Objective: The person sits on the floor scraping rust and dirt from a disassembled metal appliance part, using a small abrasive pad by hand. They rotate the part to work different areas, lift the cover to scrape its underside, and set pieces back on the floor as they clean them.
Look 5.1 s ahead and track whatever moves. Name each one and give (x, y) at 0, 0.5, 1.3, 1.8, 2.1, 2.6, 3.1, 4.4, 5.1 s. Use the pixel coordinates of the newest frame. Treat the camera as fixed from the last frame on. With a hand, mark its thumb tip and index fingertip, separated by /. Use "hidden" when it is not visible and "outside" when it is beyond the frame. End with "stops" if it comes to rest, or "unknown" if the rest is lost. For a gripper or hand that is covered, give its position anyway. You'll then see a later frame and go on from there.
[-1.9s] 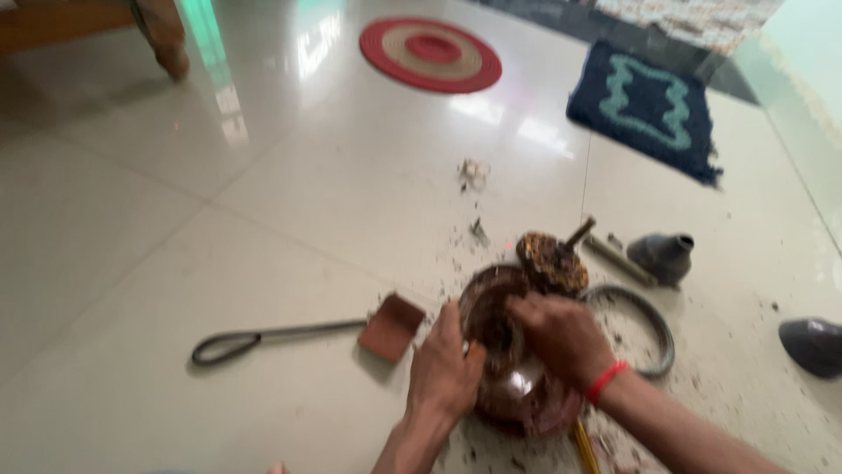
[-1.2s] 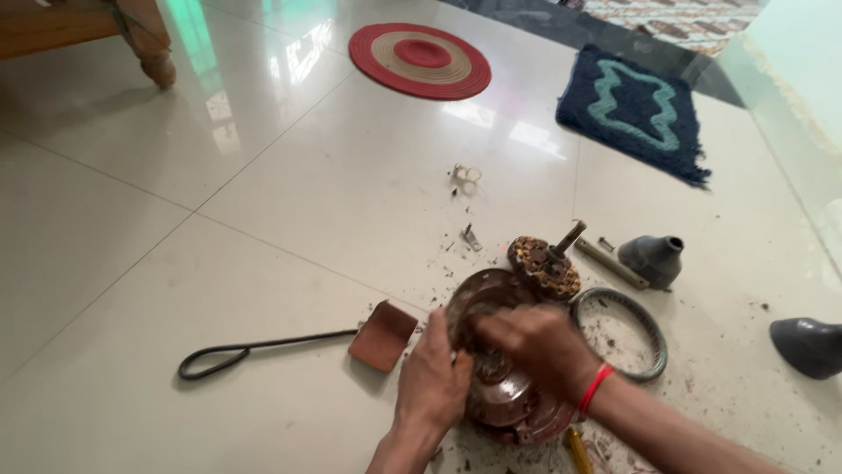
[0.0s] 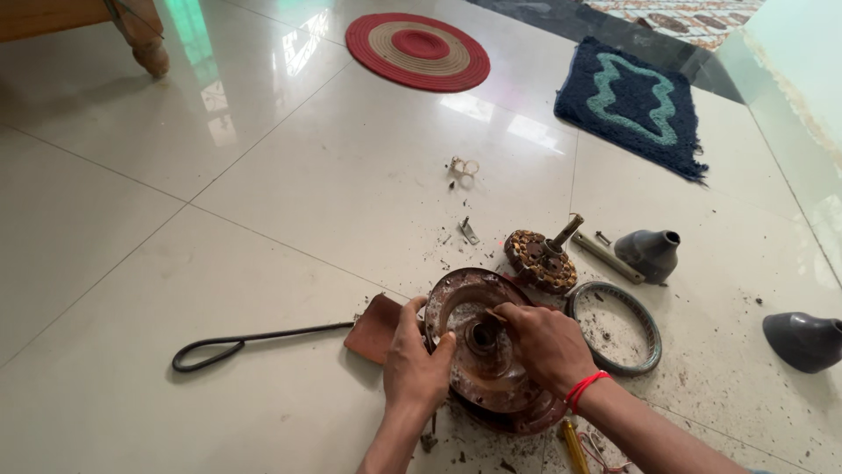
rusty round metal motor cover: (484, 340) (491, 332) (498, 363) (492, 359) (492, 363) (489, 358) stops
small brown sandpaper piece: (495, 315) (509, 325) (476, 346) (500, 317) (477, 334) (480, 330) (478, 327) (471, 325) (485, 324)
left hand: (451, 333)/(417, 299) (434, 330)/(409, 322) (473, 371)/(432, 371) (448, 343)/(426, 330) (455, 327)/(443, 332) (449, 323)/(441, 330) (450, 326)/(441, 331) (452, 324)/(444, 331) (457, 327)/(446, 330)
right hand: (502, 318)/(496, 311) (515, 335)/(527, 342) (482, 347)/(476, 343) (518, 332)/(495, 314) (480, 354)/(468, 330) (492, 341)/(471, 335) (487, 340)/(484, 338) (486, 337)/(485, 332) (492, 336)/(488, 333)

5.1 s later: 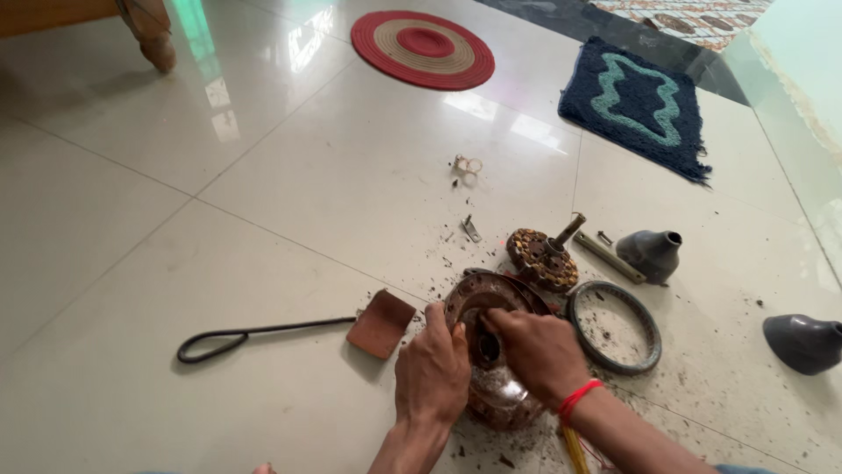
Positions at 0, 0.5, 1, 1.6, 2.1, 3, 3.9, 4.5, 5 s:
small brown sandpaper piece: (485, 321) (490, 325) (484, 318) hidden hidden (478, 328) (474, 340) (480, 328) (492, 342)
left hand: (458, 324)/(447, 327) (456, 318)/(446, 326) (458, 323)/(445, 325) (455, 320)/(445, 320) (453, 320)/(443, 320) (456, 319)/(447, 321) (457, 317)/(450, 321) (462, 316)/(451, 313) (463, 316)/(451, 299)
right hand: (493, 334)/(489, 330) (498, 342)/(496, 337) (492, 337)/(489, 327) (490, 327)/(487, 332) (489, 327)/(487, 325) (492, 340)/(493, 333) (502, 330)/(494, 333) (494, 344)/(495, 332) (509, 345)/(503, 342)

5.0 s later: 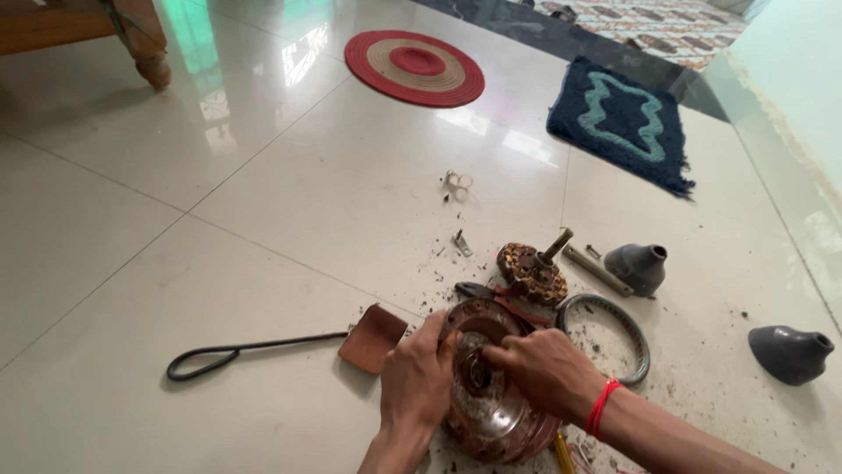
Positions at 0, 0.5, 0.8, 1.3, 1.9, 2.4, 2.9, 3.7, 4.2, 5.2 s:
rusty round metal motor cover: (488, 371) (468, 356) (472, 353) (478, 355) (481, 356) (483, 358) stops
small brown sandpaper piece: (484, 355) (484, 344) (484, 337) (458, 346) (477, 326) (482, 333) (466, 336) (468, 332) (479, 320) (472, 321)
left hand: (455, 329)/(443, 313) (448, 326)/(386, 295) (438, 353)/(419, 324) (446, 343)/(432, 313) (446, 344)/(440, 317) (449, 339)/(447, 317) (446, 339)/(442, 317) (451, 342)/(446, 320) (454, 337)/(451, 322) (457, 334)/(454, 323)
right hand: (501, 358)/(495, 355) (488, 351)/(492, 352) (489, 343)/(490, 348) (491, 337)/(468, 329) (496, 332)/(480, 329) (503, 339)/(496, 341) (494, 334)/(489, 337) (495, 326)/(487, 341) (485, 336)/(476, 331) (491, 339)/(478, 329)

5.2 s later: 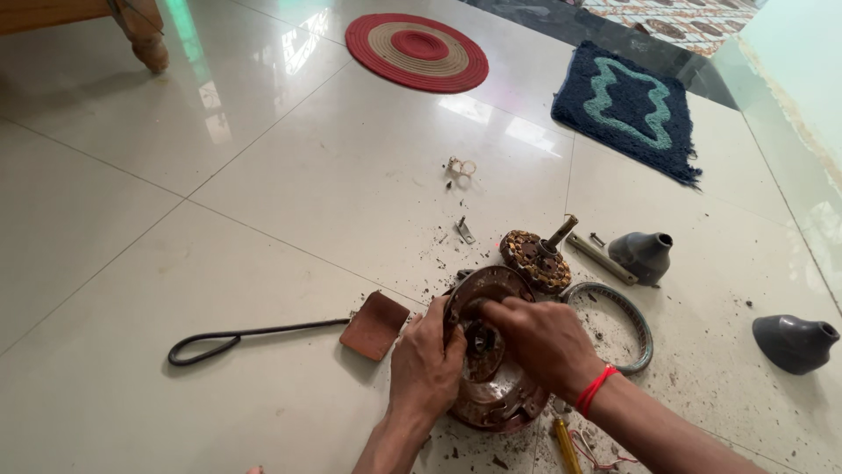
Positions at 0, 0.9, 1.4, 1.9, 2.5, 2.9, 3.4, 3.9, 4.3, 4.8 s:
rusty round metal motor cover: (489, 345) (486, 347) (482, 339) (475, 334) (478, 329) (484, 327) (487, 318) stops
small brown sandpaper piece: (474, 309) (464, 331) (465, 336) (457, 355) (451, 344) (498, 306) (467, 312) (466, 315) (474, 307) (507, 314)
left hand: (459, 322)/(456, 311) (454, 322)/(439, 301) (447, 317)/(443, 297) (448, 332)/(407, 285) (432, 330)/(396, 321) (445, 344)/(420, 317) (441, 313)/(437, 273) (441, 310)/(437, 269) (440, 312)/(436, 273) (438, 310)/(438, 283)
right hand: (493, 327)/(480, 317) (493, 336)/(478, 327) (485, 348)/(478, 344) (477, 364)/(462, 350) (456, 353)/(447, 344) (514, 319)/(492, 303) (488, 321)/(467, 306) (489, 330)/(481, 324) (503, 317)/(486, 301) (514, 327)/(505, 306)

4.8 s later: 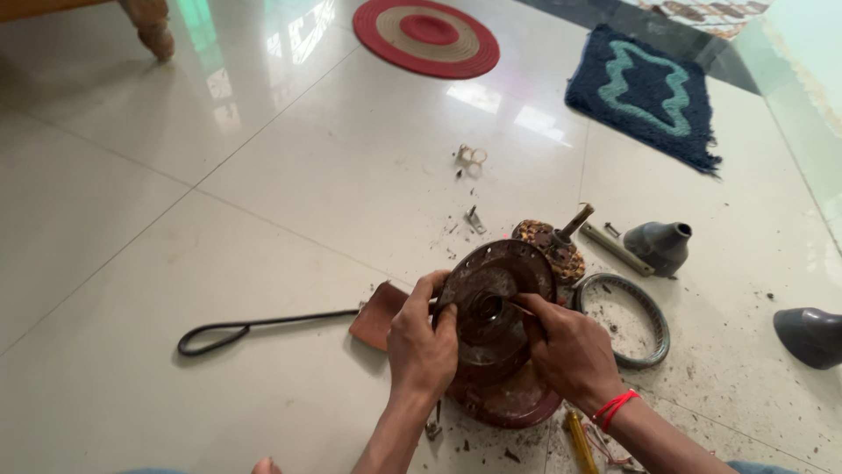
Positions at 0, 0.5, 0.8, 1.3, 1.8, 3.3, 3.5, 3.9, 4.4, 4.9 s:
rusty round metal motor cover: (495, 311) (542, 274) (524, 306) (480, 277) (444, 298) (462, 347) (467, 349) (468, 352) (476, 360) (475, 357)
small brown sandpaper piece: (518, 305) (565, 312) (564, 329) (561, 325) (526, 328) (516, 320) (505, 316) (435, 301) (436, 304) (430, 317)
left hand: (448, 302)/(448, 274) (491, 304)/(503, 297) (471, 333)/(491, 320) (436, 293)/(440, 282) (402, 301)/(394, 295) (428, 321)/(413, 306) (424, 335)/(418, 309) (434, 327)/(424, 308) (435, 335)/(426, 301) (435, 335)/(427, 314)
right hand: (526, 318)/(516, 297) (562, 314)/(555, 293) (561, 335)/(563, 342) (568, 336)/(557, 325) (536, 342)/(527, 329) (522, 333)/(510, 308) (514, 324)/(503, 307) (438, 311)/(433, 297) (431, 313)/(422, 313) (435, 316)/(434, 305)

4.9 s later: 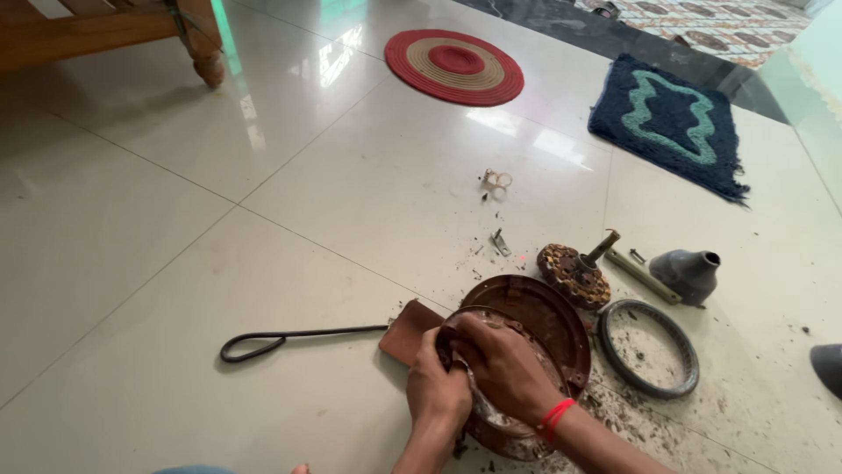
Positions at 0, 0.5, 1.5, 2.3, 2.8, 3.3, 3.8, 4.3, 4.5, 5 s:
rusty round metal motor cover: (496, 379) (496, 379) (509, 381) stops
small brown sandpaper piece: (453, 337) (453, 329) (481, 318) (477, 321) (464, 337) (466, 333) (483, 319) (466, 341) (463, 341) (480, 320)
left hand: (456, 355)/(449, 334) (456, 355)/(448, 333) (463, 363)/(448, 337) (464, 356)/(454, 331) (469, 355)/(457, 326) (472, 365)/(456, 335) (474, 359)/(459, 332) (469, 371)/(460, 334) (468, 364)/(456, 332) (470, 358)/(462, 332)
right hand: (458, 336)/(457, 325) (461, 327)/(460, 327) (482, 326)/(477, 325) (473, 331)/(465, 327) (467, 335)/(463, 329) (486, 334)/(473, 326) (492, 325)/(493, 324) (477, 338)/(465, 336) (484, 335)/(472, 330) (483, 333)/(481, 329)

